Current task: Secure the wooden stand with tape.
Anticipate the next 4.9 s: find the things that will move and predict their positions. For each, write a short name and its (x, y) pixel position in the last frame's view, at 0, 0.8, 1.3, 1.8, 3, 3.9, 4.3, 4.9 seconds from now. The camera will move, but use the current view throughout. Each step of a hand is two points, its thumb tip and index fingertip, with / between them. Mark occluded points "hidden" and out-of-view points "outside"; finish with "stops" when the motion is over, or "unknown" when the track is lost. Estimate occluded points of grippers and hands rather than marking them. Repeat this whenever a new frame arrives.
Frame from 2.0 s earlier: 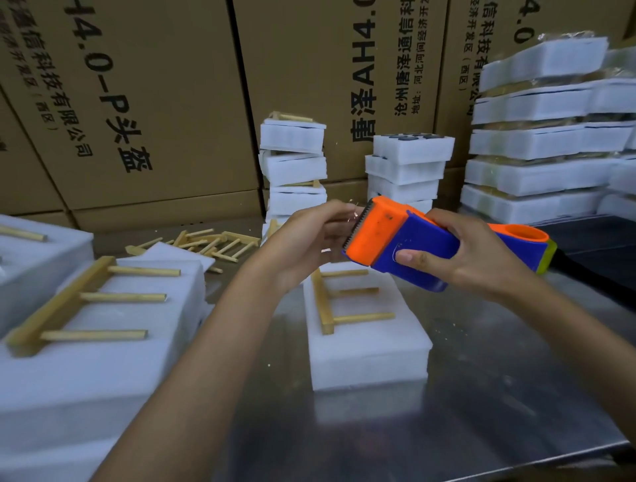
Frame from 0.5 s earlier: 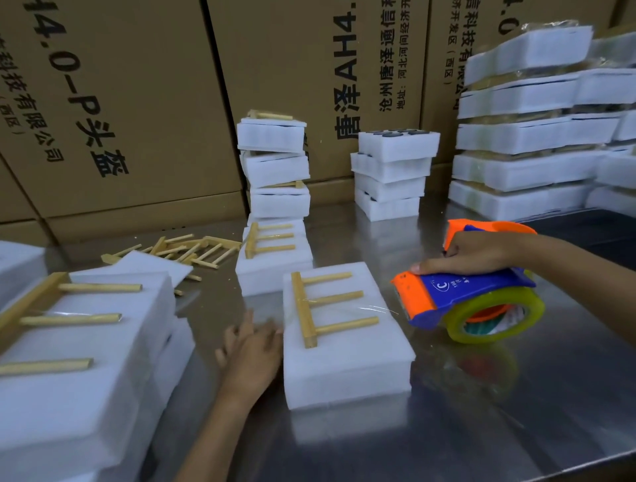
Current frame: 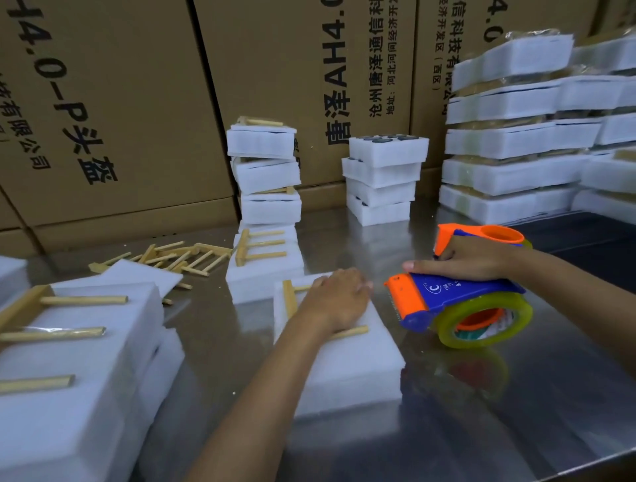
orange and blue tape dispenser: (459, 304) (490, 321) (486, 326) (467, 295) (477, 312) stops
white foam block with wooden stand: (338, 343) (336, 340) (338, 341) (338, 342) (335, 343) (260, 236) (262, 235) (354, 218)
white foam block with wooden stand: (264, 263) (264, 263) (264, 263) (264, 263) (264, 263) (264, 263) (261, 271) (343, 254)
left hand: (367, 278)/(367, 273) (409, 306)/(381, 321) (403, 310)/(404, 314) (400, 276)/(396, 282) (285, 297)/(296, 305) (220, 222)/(238, 219) (231, 223)/(251, 222) (327, 203)/(329, 208)
right hand: (409, 257)/(461, 276) (419, 295)/(449, 302) (418, 289)/(461, 281) (427, 258)/(479, 273) (379, 311)/(372, 322) (283, 223)/(280, 227) (291, 224)/(285, 224) (385, 204)/(377, 214)

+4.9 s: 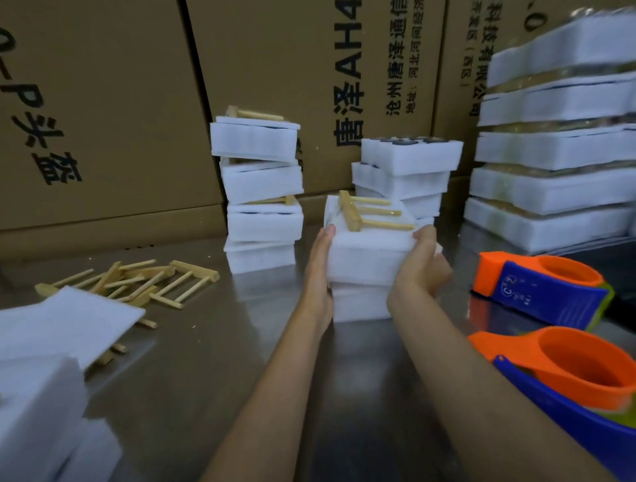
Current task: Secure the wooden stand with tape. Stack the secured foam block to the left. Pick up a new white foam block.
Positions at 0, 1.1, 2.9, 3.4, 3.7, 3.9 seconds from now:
white foam block with wooden stand: (373, 241) (343, 204) stops
white foam block with wooden stand: (363, 300) (339, 245) (331, 239) stops
white foam block holding cups: (411, 155) (399, 150) (284, 415) (223, 416) stops
thin white foam sheet: (75, 323) (75, 323) (75, 323) (177, 301) (233, 289) (268, 282)
left hand: (340, 224)/(341, 227) (369, 264)/(366, 245) (253, 341)/(257, 330) unknown
right hand: (420, 227)/(406, 239) (405, 163)/(422, 131) (226, 349)/(230, 322) unknown

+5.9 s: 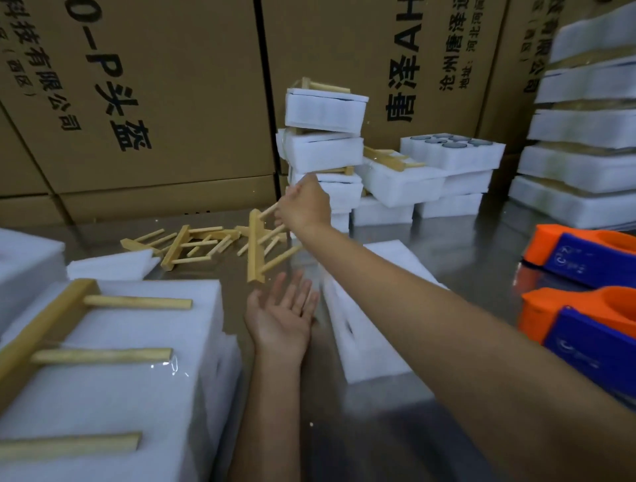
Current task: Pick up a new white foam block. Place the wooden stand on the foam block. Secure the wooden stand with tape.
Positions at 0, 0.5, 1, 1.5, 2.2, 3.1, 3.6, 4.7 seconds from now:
orange and blue tape dispenser: (586, 336) (586, 336) (586, 336) (583, 330) (580, 300) (535, 333) (539, 348) (533, 245)
white foam block holding cups: (378, 333) (410, 338) (387, 347) (406, 344) (413, 347) stops
thin white foam sheet: (383, 288) (392, 295) (375, 308) (400, 309) (438, 329) stops
wooden stand with three pegs: (266, 245) (389, 282) (386, 305) (422, 308) stops
left hand: (266, 284)/(289, 275) (373, 276)/(339, 253) (345, 291)/(348, 288) (346, 277)/(351, 280) (478, 272)/(499, 272) (478, 313)/(497, 339) (472, 312)/(485, 330) (265, 249)/(263, 255)
right hand: (288, 199)/(290, 194) (399, 239)/(399, 252) (412, 270)/(383, 287) outside outside (536, 281)/(529, 312) (533, 274)/(504, 301) (570, 276)/(512, 214)

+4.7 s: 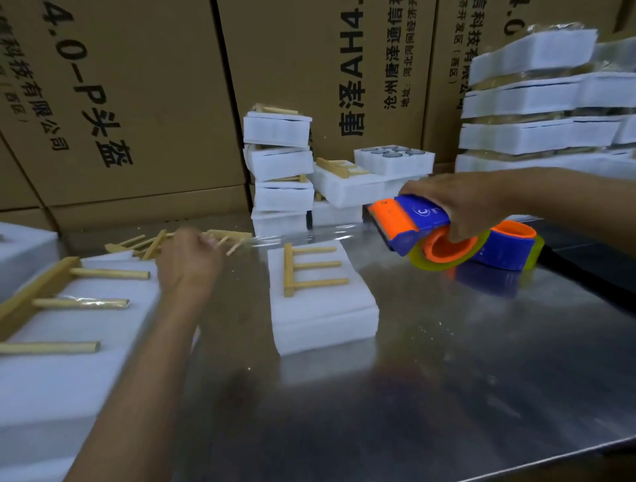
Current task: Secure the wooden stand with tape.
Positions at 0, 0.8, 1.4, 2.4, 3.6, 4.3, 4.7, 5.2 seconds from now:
orange and blue tape dispenser: (427, 231) (420, 264) (424, 261) (446, 265) (441, 279) (451, 284) stops
white foam block holding cups: (322, 306) (322, 306) (325, 305) (324, 304) (325, 306) (324, 306) (346, 227) (354, 151)
thin white foam sheet: (320, 282) (320, 282) (325, 281) (325, 280) (321, 284) (320, 283) (343, 208) (353, 135)
wooden stand with three pegs: (306, 267) (306, 267) (304, 260) (302, 260) (301, 264) (310, 266) (339, 189) (348, 125)
left hand: (211, 236)/(212, 242) (264, 296)/(251, 266) (356, 252)/(352, 264) (357, 252)/(358, 264) (359, 262)/(366, 262) (289, 267)/(303, 272) (288, 229)/(303, 228) (322, 257)/(316, 251)
right hand: (432, 248)/(396, 205) (425, 270)/(390, 242) (392, 216)/(402, 243) (412, 225)/(431, 229) (445, 255)/(459, 274) (343, 276)/(335, 279) (372, 208)/(368, 209) (369, 127)/(370, 140)

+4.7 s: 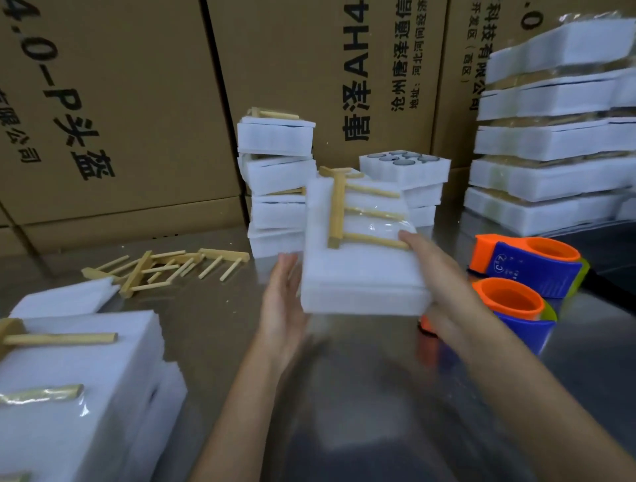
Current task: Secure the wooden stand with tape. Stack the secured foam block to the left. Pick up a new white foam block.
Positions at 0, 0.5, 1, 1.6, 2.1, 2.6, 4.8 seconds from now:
white foam block holding cups: (366, 256) (366, 159) (360, 168) stops
white foam block holding cups: (405, 168) (414, 168) (420, 168) (424, 161) (452, 108) (325, 269) (329, 347)
thin white foam sheet: (363, 234) (364, 141) (361, 152) stops
thin white foam sheet: (65, 299) (65, 299) (65, 299) (65, 299) (65, 299) (65, 299) (189, 240)
wooden stand with three pegs: (358, 212) (359, 130) (357, 144) stops
left hand: (295, 258)/(311, 254) (332, 282)/(325, 274) (330, 281)/(326, 277) (329, 287)/(326, 284) (326, 278)/(318, 274) (296, 257)/(295, 252) (223, 307)/(230, 296)
right hand: (398, 233)/(391, 233) (381, 132)/(382, 146) (420, 157)/(437, 173) (428, 148)/(444, 159) (477, 134)/(477, 128) (363, 305)/(351, 289) (217, 229)/(214, 231)

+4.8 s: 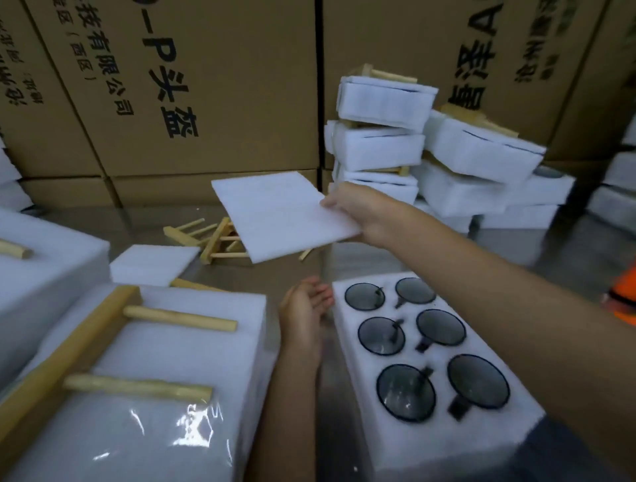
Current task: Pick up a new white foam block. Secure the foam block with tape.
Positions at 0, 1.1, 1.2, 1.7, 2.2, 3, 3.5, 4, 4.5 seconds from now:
white foam block holding cups: (432, 363) (424, 373) (422, 372) (424, 372) (424, 372) (430, 382) (428, 377) (434, 385) outside
thin white foam sheet: (283, 214) (422, 336) (422, 336) (425, 335) (425, 337) (432, 346) (430, 343) (438, 350) (553, 441)
left hand: (310, 292)/(319, 283) (389, 305)/(371, 277) (391, 302)/(362, 268) (400, 307)/(395, 281) (388, 299)/(381, 275) (406, 313)/(360, 271) (407, 313)/(378, 273) (394, 282)/(380, 257) outside
right hand: (322, 207)/(318, 208) (476, 335)/(477, 307) (478, 336)/(465, 310) (468, 335)/(452, 292) (468, 325)/(461, 296) (485, 337)/(474, 305) outside outside outside

